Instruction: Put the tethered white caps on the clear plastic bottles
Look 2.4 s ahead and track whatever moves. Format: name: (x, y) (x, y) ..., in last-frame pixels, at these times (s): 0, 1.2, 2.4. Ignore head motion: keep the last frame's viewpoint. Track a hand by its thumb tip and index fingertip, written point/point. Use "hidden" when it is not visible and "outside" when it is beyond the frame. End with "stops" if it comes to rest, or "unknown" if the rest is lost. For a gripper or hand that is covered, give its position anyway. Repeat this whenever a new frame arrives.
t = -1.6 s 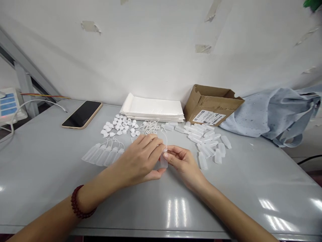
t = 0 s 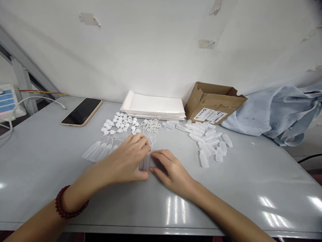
left hand: (144, 166)/(146, 159) (146, 166)/(146, 154) (141, 134)/(138, 135)

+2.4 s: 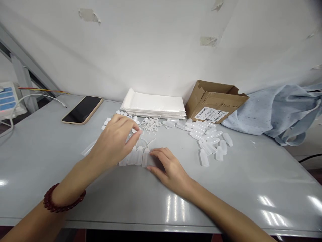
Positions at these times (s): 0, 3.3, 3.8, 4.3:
left hand: (141, 132)/(138, 134) (155, 118)/(154, 124) (156, 119)/(157, 123) (152, 127)/(153, 128)

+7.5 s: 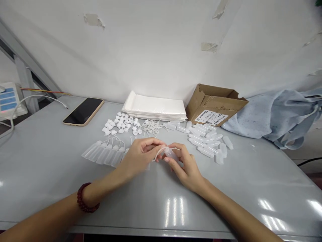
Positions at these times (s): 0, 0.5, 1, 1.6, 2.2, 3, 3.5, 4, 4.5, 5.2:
clear plastic bottle: (172, 155) (171, 156) (172, 153) (167, 159) (156, 159) (152, 163) stops
tethered white cap: (167, 149) (168, 148) (170, 145) (165, 149) (155, 150) (152, 153) stops
left hand: (166, 147)/(168, 150) (169, 149)/(169, 152) (166, 153)/(168, 144) (164, 163)/(167, 151) (155, 167)/(157, 155) (152, 168)/(152, 159) (147, 167)/(150, 159) (154, 147)/(152, 145) (141, 128)/(142, 131) (143, 127)/(145, 124)
right hand: (167, 158)/(167, 148) (165, 159)/(165, 147) (170, 149)/(171, 148) (167, 152)/(167, 151) (162, 162)/(156, 153) (156, 171)/(153, 156) (155, 170)/(153, 157) (155, 170)/(153, 157) (154, 170)/(154, 156) (189, 138)/(186, 132)

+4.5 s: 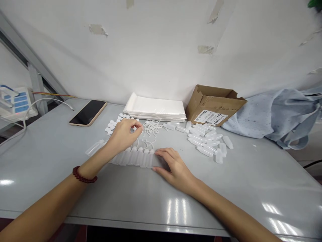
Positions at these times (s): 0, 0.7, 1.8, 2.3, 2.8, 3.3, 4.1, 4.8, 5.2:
clear plastic bottle: (171, 127) (171, 127) (170, 128) (181, 135) (171, 137) (166, 142) (165, 144) (167, 145) (164, 151)
tethered white cap: hidden hidden hidden (140, 118) (148, 124) (154, 136) (165, 138) (168, 139) (166, 143)
left hand: (141, 128)/(142, 131) (144, 127)/(145, 124) (141, 121)/(142, 125) (140, 117)/(140, 120) (148, 123)/(148, 126) (156, 136)/(154, 139) (163, 145)/(165, 139) (162, 152)/(167, 141) (163, 156)/(168, 145)
right hand: (154, 169)/(154, 155) (188, 138)/(185, 132) (176, 132)/(170, 133) (180, 135)/(183, 132) (172, 143)/(177, 130) (169, 149)/(168, 132) (165, 151)/(166, 139) (164, 150)/(168, 141) (161, 153)/(166, 147)

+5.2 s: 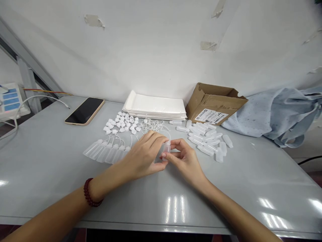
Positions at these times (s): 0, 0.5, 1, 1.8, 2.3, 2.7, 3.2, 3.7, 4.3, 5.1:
clear plastic bottle: (166, 151) (161, 159) (159, 160) stops
tethered white cap: (168, 143) (162, 150) (160, 151) stops
clear plastic bottle: (182, 129) (182, 129) (182, 129) (182, 129) (182, 129) (182, 129) (182, 129) (182, 129) (180, 128) (175, 138)
left hand: (164, 156)/(169, 145) (159, 166)/(162, 154) (158, 167)/(160, 154) (157, 167)/(159, 154) (157, 166)/(158, 153) (157, 168)/(158, 153) (146, 131)/(143, 137) (138, 129)/(140, 129) (142, 126)/(142, 127) (151, 129)/(150, 129)
right hand: (162, 153)/(168, 146) (162, 156)/(162, 158) (162, 159)/(161, 154) (162, 159)/(158, 154) (163, 158)/(158, 153) (163, 159)/(159, 154) (164, 156)/(161, 151) (184, 135)/(179, 129) (183, 135)/(179, 132) (176, 139)/(176, 132)

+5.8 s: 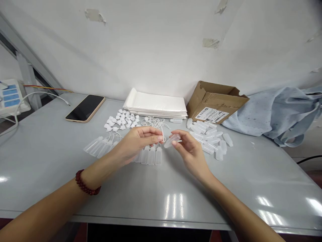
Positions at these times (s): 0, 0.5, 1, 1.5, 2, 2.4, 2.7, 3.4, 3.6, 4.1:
clear plastic bottle: (172, 141) (168, 139) (166, 143) (166, 149) (167, 149) (170, 147) (169, 148) (171, 150) (170, 151) (170, 152)
tethered white cap: (162, 138) (161, 135) (163, 135) (165, 141) (165, 140) (169, 137) (168, 138) (170, 140) stops
left hand: (163, 138)/(163, 135) (162, 134)/(162, 131) (164, 134)/(165, 135) (167, 140)/(167, 145) (168, 141)/(166, 145) (171, 154)/(172, 136) (167, 152)/(171, 140) (169, 155)/(172, 144) (169, 155)/(171, 146) (167, 155)/(168, 148)
right hand: (174, 140)/(171, 134) (172, 142)/(176, 141) (168, 146)/(172, 143) (168, 147)/(164, 136) (169, 145)/(165, 139) (172, 142)/(168, 137) (172, 140)/(166, 139) (172, 139)/(167, 142) (172, 140)/(167, 143) (170, 141)/(166, 145)

